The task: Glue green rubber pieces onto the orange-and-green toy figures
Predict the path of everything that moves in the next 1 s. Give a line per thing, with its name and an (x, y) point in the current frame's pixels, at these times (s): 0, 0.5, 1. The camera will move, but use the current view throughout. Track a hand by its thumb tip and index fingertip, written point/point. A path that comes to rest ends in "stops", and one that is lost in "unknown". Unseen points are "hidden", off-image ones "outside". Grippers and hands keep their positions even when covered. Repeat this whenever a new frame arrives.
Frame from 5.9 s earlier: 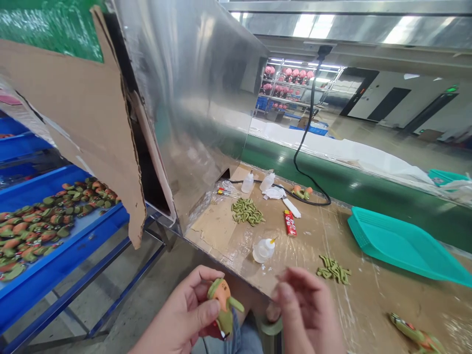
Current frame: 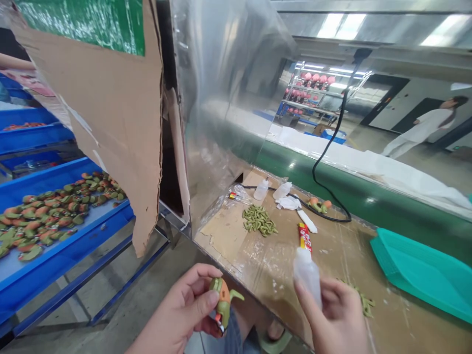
orange-and-green toy figure: (221, 301) (215, 292) (209, 292)
glue bottle with yellow nozzle: (307, 277) (306, 257) (306, 257)
curved green rubber piece: (237, 294) (230, 287) (223, 287)
left hand: (223, 289)/(221, 278) (217, 278)/(216, 269) (212, 278)/(213, 269)
right hand: (297, 272)/(315, 270) (263, 244)/(261, 241) (254, 248)/(254, 253)

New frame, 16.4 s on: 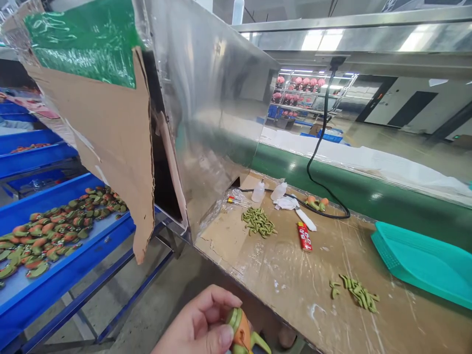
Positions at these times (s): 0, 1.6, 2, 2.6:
orange-and-green toy figure: (240, 332) (240, 335) (239, 335) (231, 317)
curved green rubber piece: (260, 342) (260, 333) (259, 337) (247, 312)
left hand: (233, 331)/(239, 308) (238, 334)/(237, 312) (237, 330)/(237, 309) (228, 305)/(230, 293)

